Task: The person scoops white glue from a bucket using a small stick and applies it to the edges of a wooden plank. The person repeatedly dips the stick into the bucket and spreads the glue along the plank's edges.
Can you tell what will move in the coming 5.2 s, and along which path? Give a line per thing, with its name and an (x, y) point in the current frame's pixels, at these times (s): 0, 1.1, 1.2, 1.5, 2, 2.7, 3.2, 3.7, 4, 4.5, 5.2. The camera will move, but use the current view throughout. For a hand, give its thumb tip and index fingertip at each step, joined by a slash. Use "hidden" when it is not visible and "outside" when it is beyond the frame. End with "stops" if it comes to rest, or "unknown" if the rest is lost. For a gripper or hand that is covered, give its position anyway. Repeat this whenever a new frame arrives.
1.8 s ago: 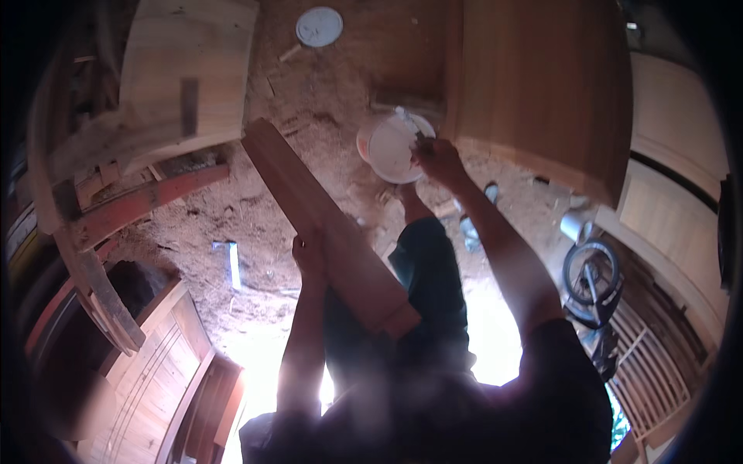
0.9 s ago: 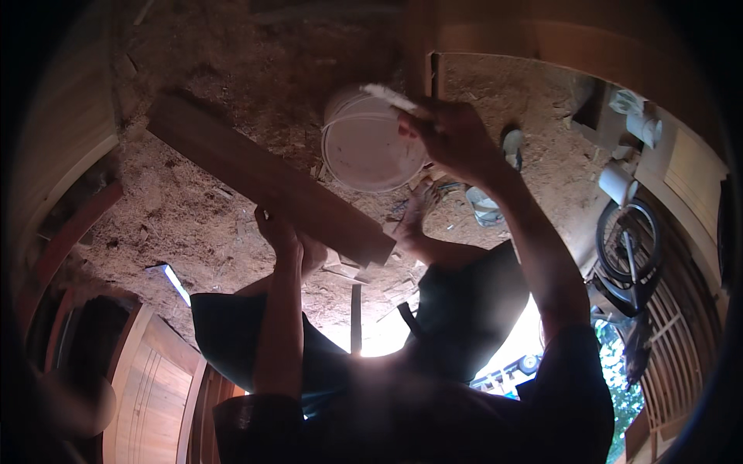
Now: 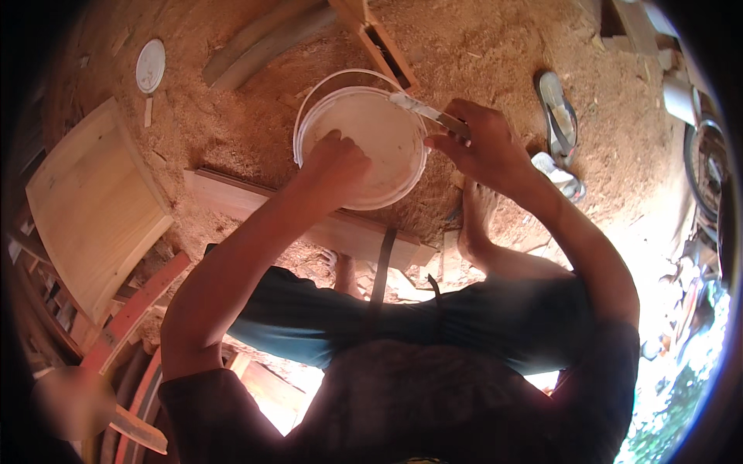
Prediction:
thin glue-tipped stick: (441, 118) (448, 136) (449, 137) (470, 133) (453, 172) (413, 144) (445, 134) (427, 133) (428, 130) (432, 127) (470, 62)
white glue bucket: (361, 147) (361, 147) (361, 147) (361, 147) (388, 154) (389, 153) (376, 156) stops
left hand: (350, 186)/(343, 181) (356, 193)/(350, 189) (357, 192)/(350, 187) (304, 151)/(285, 143) (360, 186)/(341, 172) (354, 184)/(328, 156) (419, 192)/(431, 177) (397, 189)/(397, 186) (401, 170)/(390, 172) (400, 207)/(389, 194) (409, 157)/(408, 143)
right hand: (431, 140)/(448, 128) (439, 149)/(453, 140) (442, 151)/(455, 140) (484, 142)/(477, 126) (449, 176)/(442, 156) (422, 168)/(418, 139) (439, 140)/(434, 120) (432, 135)/(428, 125) (433, 138)/(427, 124) (433, 143)/(428, 120) (441, 94)/(442, 75)

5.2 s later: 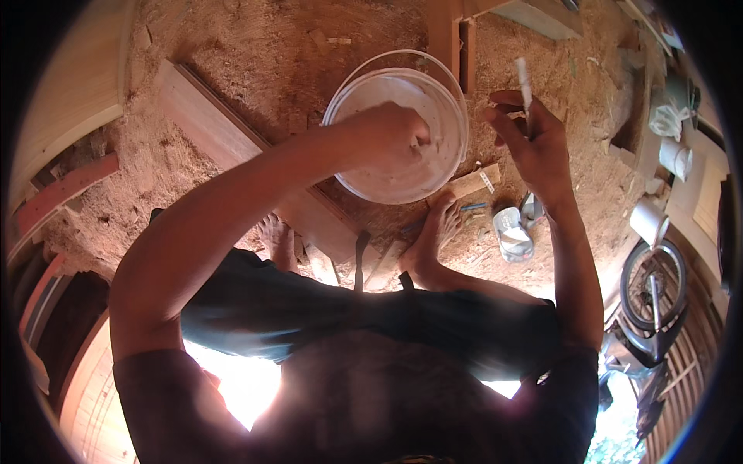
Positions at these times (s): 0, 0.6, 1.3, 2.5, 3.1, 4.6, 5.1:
thin glue-tipped stick: (528, 107) (528, 77) (557, 82) (546, 78) (539, 75) (489, 92) (426, 84)
left hand: (417, 154)/(419, 141) (450, 167)/(443, 160) (445, 143)/(446, 135) (419, 115)/(411, 110) (435, 116)/(432, 111) (376, 106)/(374, 95) (381, 140)/(375, 134)
right hand: (488, 116)/(494, 101) (485, 82)/(488, 71) (511, 83)/(514, 71) (510, 84)/(511, 76) (507, 83)/(507, 73) (456, 106)/(454, 103) (395, 106)/(406, 94)

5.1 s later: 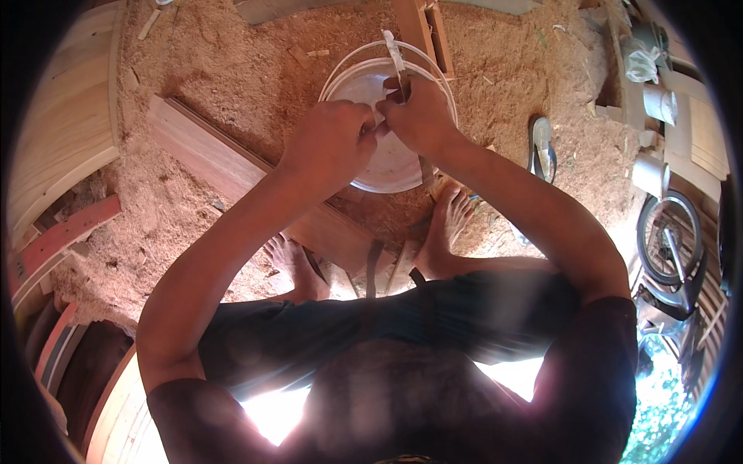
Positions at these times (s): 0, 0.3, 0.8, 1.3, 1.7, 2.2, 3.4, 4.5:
thin glue-tipped stick: (402, 77) (412, 97) (422, 94) (395, 92) (401, 98) (415, 108) (437, 139) (380, 67)
left hand: (369, 136)/(363, 131) (355, 134)/(353, 116) (335, 125)/(337, 120) (340, 161)/(344, 156) (343, 168)/(343, 159) (338, 171)/(337, 160) (427, 101)/(409, 112) (341, 181)/(342, 176)
right hand: (377, 102)/(385, 91) (381, 128)/(380, 114) (390, 111)/(389, 104) (361, 84)/(367, 90) (371, 72)/(375, 81) (398, 73)/(392, 78) (410, 127)/(404, 130) (348, 82)/(366, 78)

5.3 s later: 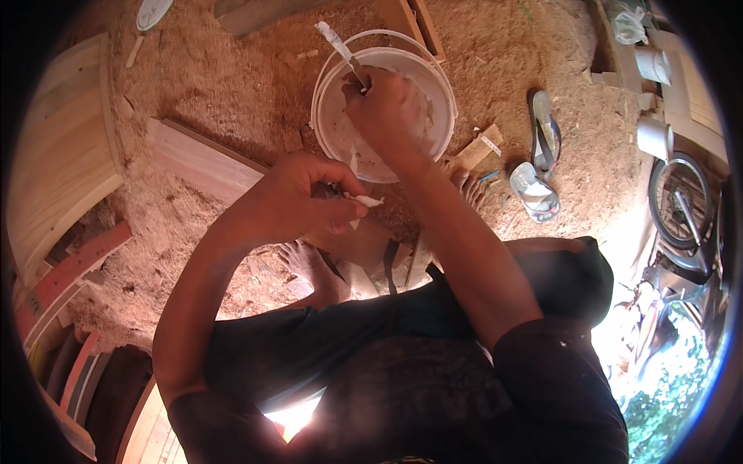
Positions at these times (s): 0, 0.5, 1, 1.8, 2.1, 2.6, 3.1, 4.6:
thin glue-tipped stick: (356, 68) (359, 82) (379, 67) (460, 26) (502, 27) (499, 14) (499, 17) (322, 84)
left hand: (356, 214)/(357, 205) (355, 221)/(357, 212) (327, 105)/(335, 91) (322, 113)/(319, 115) (322, 130)/(318, 127) (320, 124)/(333, 112) (345, 149)/(343, 142) (315, 67)/(306, 71)
right hand: (345, 93)/(353, 85) (358, 106)/(365, 100) (363, 101)/(363, 99) (432, 23)/(422, 18) (478, 3)/(463, 4) outside outside (318, 116)/(309, 99)

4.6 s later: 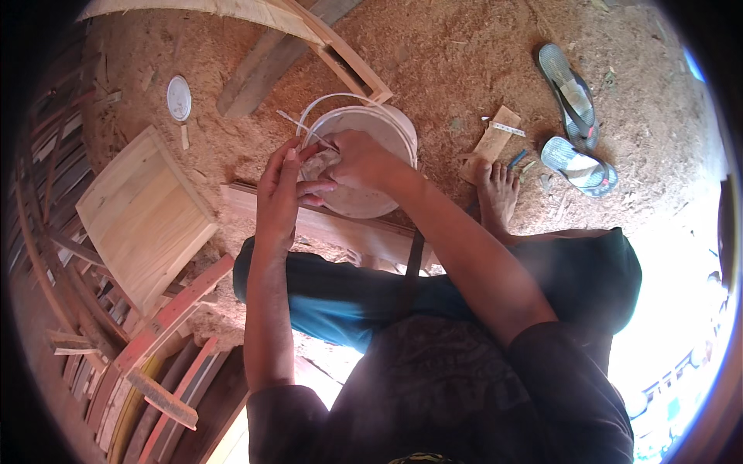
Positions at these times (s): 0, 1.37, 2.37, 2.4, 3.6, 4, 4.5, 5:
thin glue-tipped stick: (319, 139) (334, 119) (341, 119) (341, 119) (337, 114) (334, 111) (332, 116) (329, 159)
left hand: (289, 151)/(297, 140) (314, 164)/(313, 168) (329, 170)/(330, 172) (328, 172)/(330, 173) (333, 174)/(329, 178) (331, 176)/(326, 173) (336, 184)/(327, 176) (333, 174)/(334, 182)
right hand: (324, 168)/(316, 153) (335, 152)/(342, 148) (343, 150)/(351, 146) (342, 151)/(351, 146) (347, 150)/(349, 142) (347, 148)/(347, 138) (354, 153)/(353, 139) (343, 184)/(352, 171)

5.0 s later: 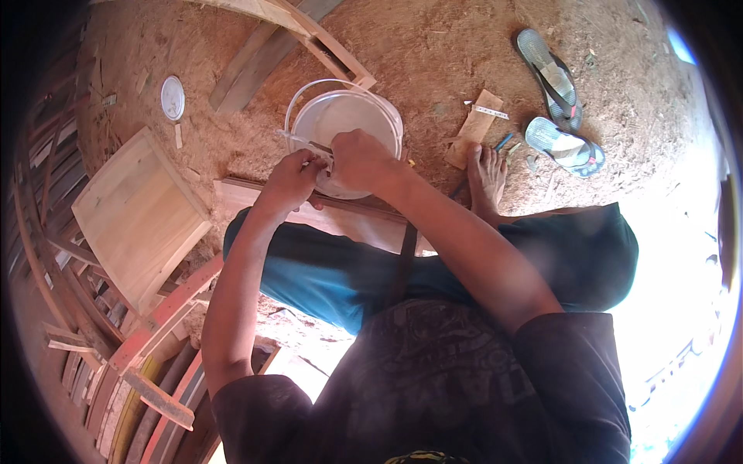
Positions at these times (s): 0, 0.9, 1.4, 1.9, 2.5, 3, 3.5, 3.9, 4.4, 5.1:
thin glue-tipped stick: (317, 146) (324, 129) (325, 124) (328, 113) (331, 106) (330, 103) (331, 103) (358, 97) (364, 134) (375, 124)
left hand: (321, 161)/(323, 169) (331, 175)/(329, 168) (341, 178)/(333, 182) (343, 179)/(338, 167) (353, 181)/(347, 167) (355, 184)/(348, 159) (352, 172)/(344, 153) (368, 172)/(363, 155) (366, 159)/(366, 147) (381, 155)/(376, 138)
right hand: (331, 169)/(340, 157) (342, 162)/(349, 150) (344, 156)/(350, 144) (348, 146)/(355, 137) (351, 140)/(358, 131) (349, 137)/(357, 131) (347, 136)/(357, 129) (364, 130)/(373, 120) (380, 172)/(389, 142) (388, 137)/(392, 128)

